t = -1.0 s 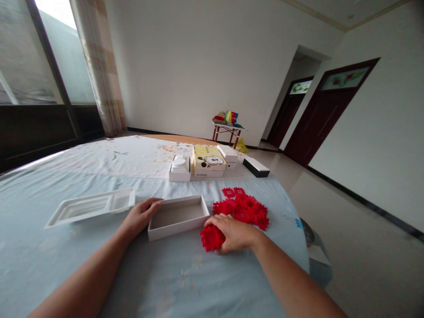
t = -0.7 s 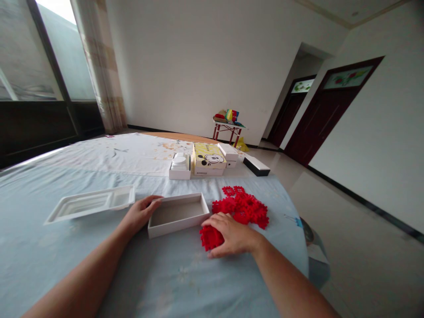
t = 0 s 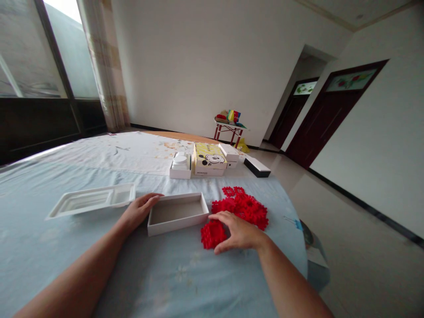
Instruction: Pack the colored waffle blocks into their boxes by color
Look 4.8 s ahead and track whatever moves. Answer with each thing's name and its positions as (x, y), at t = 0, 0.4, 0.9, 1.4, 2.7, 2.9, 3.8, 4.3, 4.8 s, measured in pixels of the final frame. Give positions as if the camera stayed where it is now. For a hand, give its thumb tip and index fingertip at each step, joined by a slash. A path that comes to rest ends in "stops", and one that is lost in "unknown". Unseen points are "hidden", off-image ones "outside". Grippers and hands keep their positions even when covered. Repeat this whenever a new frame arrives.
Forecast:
stack of red waffle blocks: (213, 234) (212, 235) (212, 230) (170, 207) (168, 213) (166, 216) (166, 219) stops
left hand: (161, 196)/(165, 198) (147, 189)/(156, 194) (153, 192)/(162, 198) (154, 194)/(163, 200) (160, 201)/(164, 208) (160, 200)/(163, 209) (161, 200)/(162, 209) (162, 200)/(161, 211) (162, 199)/(163, 207)
right hand: (217, 256)/(209, 218) (218, 255)/(207, 224) (217, 250)/(207, 221) (172, 221)/(164, 205) (172, 226)/(166, 205) (169, 226)/(165, 207) (165, 218)/(172, 218) (157, 220)/(162, 215) (170, 212)/(176, 224)

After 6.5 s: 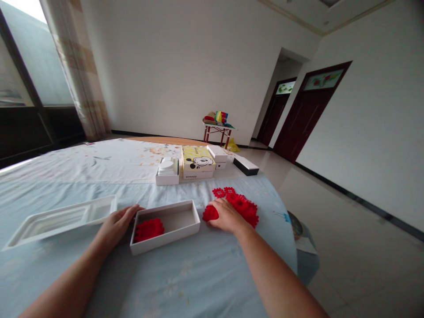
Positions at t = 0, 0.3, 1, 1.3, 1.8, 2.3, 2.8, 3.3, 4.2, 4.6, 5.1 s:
stack of red waffle blocks: (212, 213) (211, 212) (231, 219) (230, 222) (210, 210) (174, 221) (172, 226) stops
right hand: (209, 224)/(207, 207) (212, 222)/(206, 205) (230, 228)/(227, 212) (231, 232)/(227, 217) (213, 223)/(202, 203) (181, 230)/(165, 218) (175, 236)/(163, 217) (182, 222)/(170, 224) (235, 202)/(239, 191) (235, 206)/(234, 193) (234, 210)/(232, 198)

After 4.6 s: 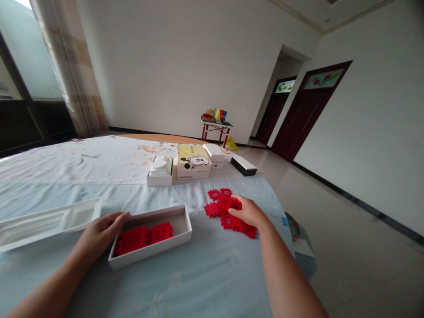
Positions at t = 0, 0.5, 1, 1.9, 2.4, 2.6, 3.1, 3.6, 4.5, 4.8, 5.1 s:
stack of red waffle blocks: (230, 205) (231, 206) (229, 209) (223, 203) (226, 204) (222, 198) (162, 227) (159, 231) (165, 230) (161, 237) (162, 235)
red lattice waffle block: hidden hidden hidden hidden hidden hidden hidden hidden (161, 227) (155, 223) (133, 238)
left hand: (129, 218)/(131, 221) (130, 216)/(132, 218) (131, 216)/(133, 219) (131, 215)/(135, 217) (131, 216)/(134, 223) (131, 216)/(134, 224) (131, 215)/(133, 228) (132, 216)/(132, 228) (132, 215)/(130, 230) stops
right hand: (230, 210)/(230, 196) (230, 214)/(228, 201) (231, 221)/(225, 199) (220, 208)/(223, 194) (224, 210)/(224, 194) (217, 206)/(218, 188) (165, 244)/(149, 221) (161, 245)/(151, 220) (169, 241)/(157, 219) (160, 236)/(148, 212) (137, 256)/(123, 229)

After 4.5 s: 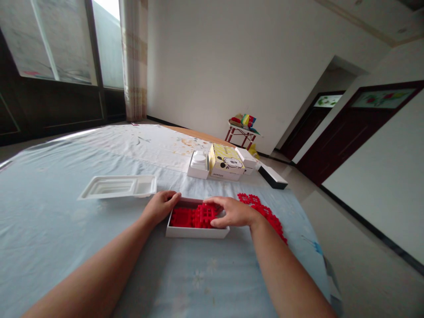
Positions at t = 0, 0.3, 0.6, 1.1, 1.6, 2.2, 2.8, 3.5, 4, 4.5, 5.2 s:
red lattice waffle block: (207, 212) (204, 207) (186, 214) (186, 214) (184, 216) (184, 216) hidden hidden hidden hidden hidden
solid red waffle block: (241, 211) (241, 211) (241, 211) (241, 211) (241, 211) (240, 210) (196, 209) (184, 214) stops
bunch of red waffle blocks: hidden hidden hidden hidden hidden hidden hidden hidden (259, 208) (274, 217) (277, 214)
left hand: (182, 195)/(178, 207) (182, 196)/(179, 207) (182, 195)/(178, 207) (183, 195)/(179, 207) (183, 195)/(180, 206) (183, 197)/(179, 204) (184, 195)/(180, 206) (184, 195)/(182, 203) (184, 194)/(182, 201) (183, 194)/(180, 197) (183, 195)/(180, 198)
right hand: (214, 226)/(203, 204) (209, 219)/(199, 196) (190, 230)/(180, 204) (184, 226)/(180, 205) (201, 207)/(197, 194) (243, 219)/(236, 204) (191, 227)/(190, 199) (189, 222)/(188, 207) (257, 209)/(257, 199) (268, 223)/(272, 210) (274, 221)/(275, 202)

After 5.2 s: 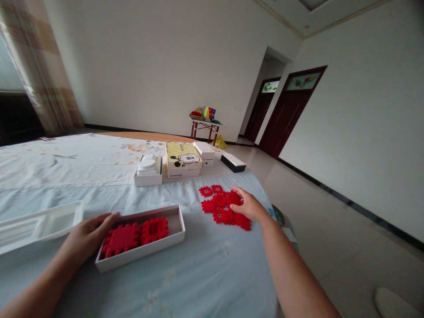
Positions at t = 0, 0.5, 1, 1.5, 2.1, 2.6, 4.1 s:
bunch of red waffle blocks: (234, 200) (209, 204) (207, 205) (198, 210) (196, 211) (198, 202) (130, 219)
left hand: (123, 216)/(124, 220) (122, 216)/(124, 221) (123, 216)/(125, 225) (122, 216)/(125, 226) (123, 217)/(124, 227) (122, 216)/(124, 227) (117, 214)/(120, 230)
right hand: (231, 207)/(231, 188) (210, 214)/(200, 197) (207, 214)/(200, 198) (198, 221)/(194, 200) (198, 220)/(193, 200) (198, 200)/(197, 204) (138, 221)/(123, 220)

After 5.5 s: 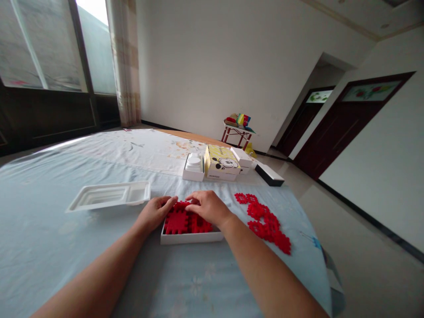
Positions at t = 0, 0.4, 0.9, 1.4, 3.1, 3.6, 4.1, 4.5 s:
small bunch of red waffle blocks: (282, 242) (282, 242) (282, 242) (264, 220) (251, 202) (249, 206) (248, 215) (243, 236)
left hand: (179, 200)/(175, 212) (181, 203)/(177, 212) (181, 200)/(179, 206) (181, 199)/(179, 204) (182, 200)/(179, 205) (183, 201)/(180, 209) stops
right hand: (186, 210)/(184, 203) (188, 207)/(185, 206) (255, 221)/(251, 202) (267, 235)/(261, 211) (247, 208)/(249, 194) (246, 212)/(247, 199) (248, 215)/(243, 210) (243, 244)/(239, 236)

